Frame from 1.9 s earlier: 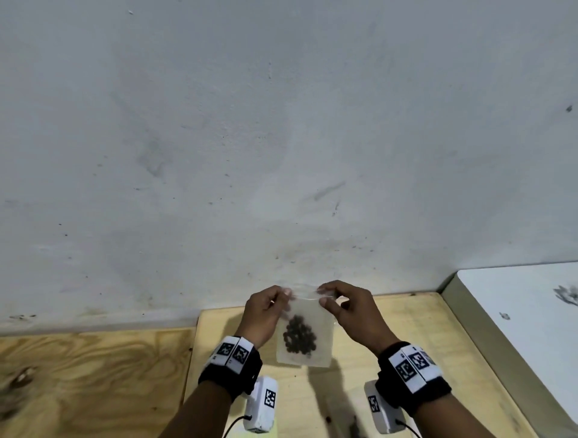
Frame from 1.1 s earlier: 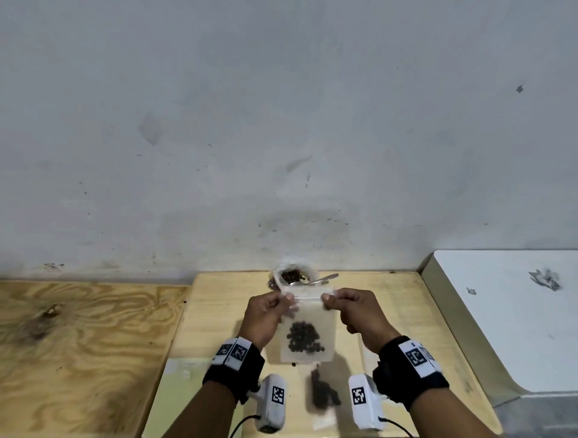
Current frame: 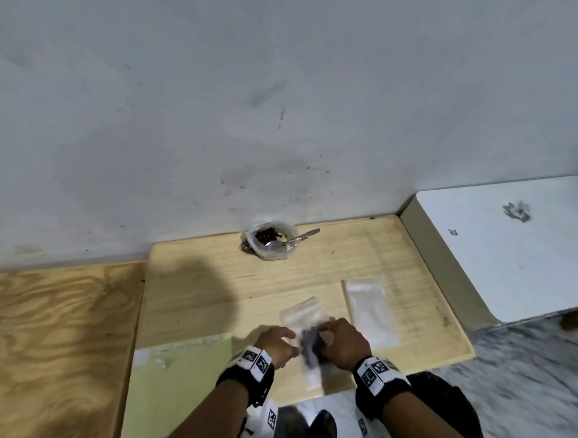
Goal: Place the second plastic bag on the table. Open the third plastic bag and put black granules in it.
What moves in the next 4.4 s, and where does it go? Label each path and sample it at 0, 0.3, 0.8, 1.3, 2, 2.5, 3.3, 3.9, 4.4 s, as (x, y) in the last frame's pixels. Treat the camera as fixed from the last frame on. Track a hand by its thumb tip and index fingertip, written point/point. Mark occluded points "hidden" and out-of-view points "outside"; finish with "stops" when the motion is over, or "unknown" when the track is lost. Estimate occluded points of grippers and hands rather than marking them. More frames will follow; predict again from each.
clear plastic zip bag: (309, 341) (302, 331) stops
clear plastic zip bag: (371, 312) (371, 312) (373, 308) (374, 309) (378, 308) (344, 280) (257, 247) (272, 243) (266, 240)
left hand: (298, 351)/(296, 339) (334, 310)/(331, 311) (360, 305)/(356, 305) (357, 307)/(353, 304) (359, 304)/(358, 300) (330, 257)/(339, 258) (248, 246)/(243, 264) (285, 270)/(267, 210) (274, 254)/(266, 216)
right hand: (317, 344)/(318, 326) (366, 315)/(370, 302) (386, 302)/(393, 297) (393, 298)/(391, 298) (390, 295)/(397, 292) (357, 270)/(355, 265) (269, 239)/(267, 244) (279, 248)/(269, 244) (267, 242)/(270, 237)

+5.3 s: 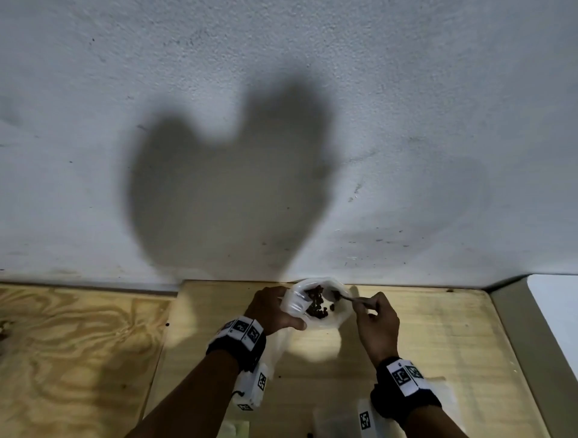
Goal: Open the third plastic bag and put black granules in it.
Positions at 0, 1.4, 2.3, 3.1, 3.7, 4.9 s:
metal spoon: (347, 298) (352, 297) (342, 310) (345, 305) (323, 284) (349, 298)
left hand: (307, 327)/(300, 304) (294, 322)/(284, 295) (300, 326)/(298, 296) (296, 323)/(290, 299) (299, 323)/(291, 297) (297, 326)/(296, 305)
right hand: (359, 304)/(365, 311) (370, 301)/(372, 305) (354, 311)/(364, 316) (357, 310)/(361, 312) (337, 289)/(349, 297) (369, 308)/(378, 313)

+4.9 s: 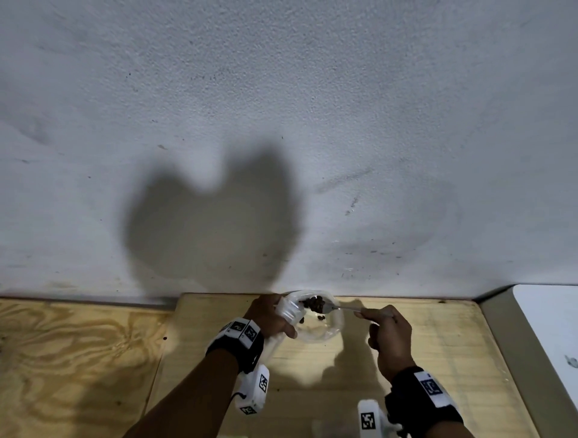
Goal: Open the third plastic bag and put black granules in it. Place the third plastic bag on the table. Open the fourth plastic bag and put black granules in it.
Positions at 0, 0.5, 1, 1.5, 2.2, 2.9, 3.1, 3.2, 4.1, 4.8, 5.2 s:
clear plastic zip bag: (281, 327) (282, 329) (273, 342) (294, 393) outside outside outside outside outside stops
metal spoon: (346, 308) (333, 291) (337, 321) (347, 325) stops
left hand: (296, 336)/(295, 315) (298, 335)/(290, 310) (298, 342)/(285, 308) (313, 437)/(308, 359) outside outside outside outside outside outside (425, 429)/(429, 423)
right hand: (366, 318)/(375, 322) (347, 291)/(358, 291) (354, 319)/(364, 314) (305, 398)/(308, 413) outside outside outside outside outside outside outside

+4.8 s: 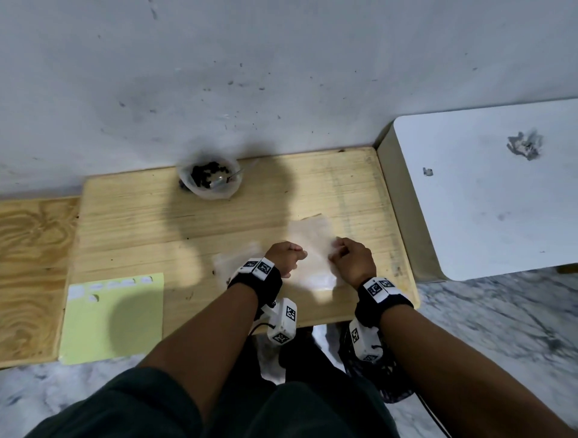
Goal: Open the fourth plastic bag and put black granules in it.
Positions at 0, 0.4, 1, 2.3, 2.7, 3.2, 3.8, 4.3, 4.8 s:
clear plastic zip bag: (312, 253) (308, 240) (214, 223) (139, 178) (142, 179) (139, 181) (145, 180) (153, 182) (157, 179)
metal spoon: (226, 178) (226, 178) (226, 178) (226, 178) (226, 178) (226, 178) (226, 178) (226, 178) (240, 177)
left hand: (305, 255)/(304, 252) (294, 235)/(296, 230) (216, 213)/(213, 214) (163, 184)/(154, 190) (174, 213)/(163, 151) (169, 210)/(166, 154) (181, 212)/(168, 150) (183, 208)/(175, 168) (188, 191)/(178, 168)
right hand: (333, 255)/(330, 251) (325, 244)/(333, 242) (240, 222)/(236, 218) (176, 199)/(158, 195) (169, 189)/(168, 184) (154, 199)/(167, 191) (165, 195)/(163, 183) (184, 187)/(177, 178) (246, 168)/(250, 170)

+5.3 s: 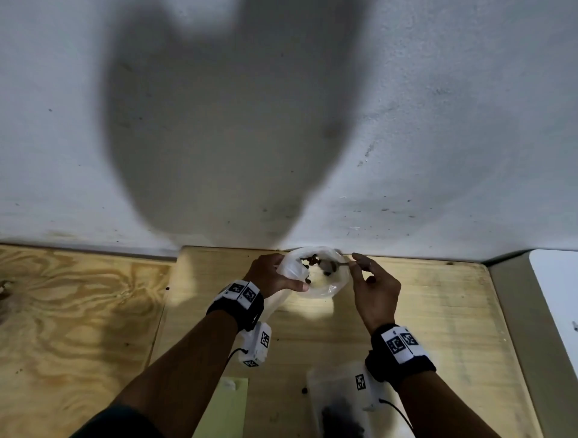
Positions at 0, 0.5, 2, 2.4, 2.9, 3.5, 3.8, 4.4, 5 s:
metal spoon: (343, 265) (342, 269) (349, 267) (344, 277) (337, 275) (350, 268) (326, 266) (337, 266) (336, 283)
left hand: (308, 288)/(296, 269) (311, 296)/(297, 276) (309, 292)/(295, 262) (312, 296)/(298, 267) (312, 309)/(299, 273) (307, 296)/(290, 261) (308, 296)/(295, 266) (306, 289)/(296, 275) (312, 296)/(299, 269)
right hand: (355, 262)/(353, 256) (354, 274)/(353, 270) (368, 266)/(367, 264) (360, 279)/(359, 275) (339, 279)/(340, 272) (373, 276)/(371, 271) (347, 265)/(345, 262) (348, 272)/(345, 268) (354, 281)/(350, 278)

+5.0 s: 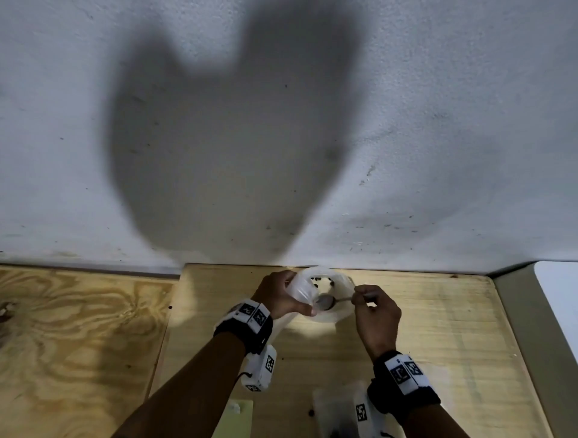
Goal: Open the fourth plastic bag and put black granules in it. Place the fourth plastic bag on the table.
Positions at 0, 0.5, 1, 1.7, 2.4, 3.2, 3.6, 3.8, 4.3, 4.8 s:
clear plastic zip bag: (294, 298) (305, 315) (287, 303) (293, 301) (277, 316) (282, 380) (325, 436) outside outside outside
metal spoon: (340, 300) (341, 295) (346, 294) (333, 273) (346, 299) stops
left hand: (317, 314)/(303, 286) (314, 339)/(311, 290) (310, 318)/(295, 284) (317, 316)/(304, 286) (310, 329)/(293, 283) (267, 316)/(265, 321) (310, 385)/(300, 380) (329, 419)/(330, 427) outside outside
right hand: (359, 297)/(355, 294) (347, 298)/(348, 292) (369, 298)/(368, 293) (356, 274)/(356, 268) (367, 300)/(369, 287) (313, 337)/(329, 315) (358, 399)/(397, 437) outside outside outside

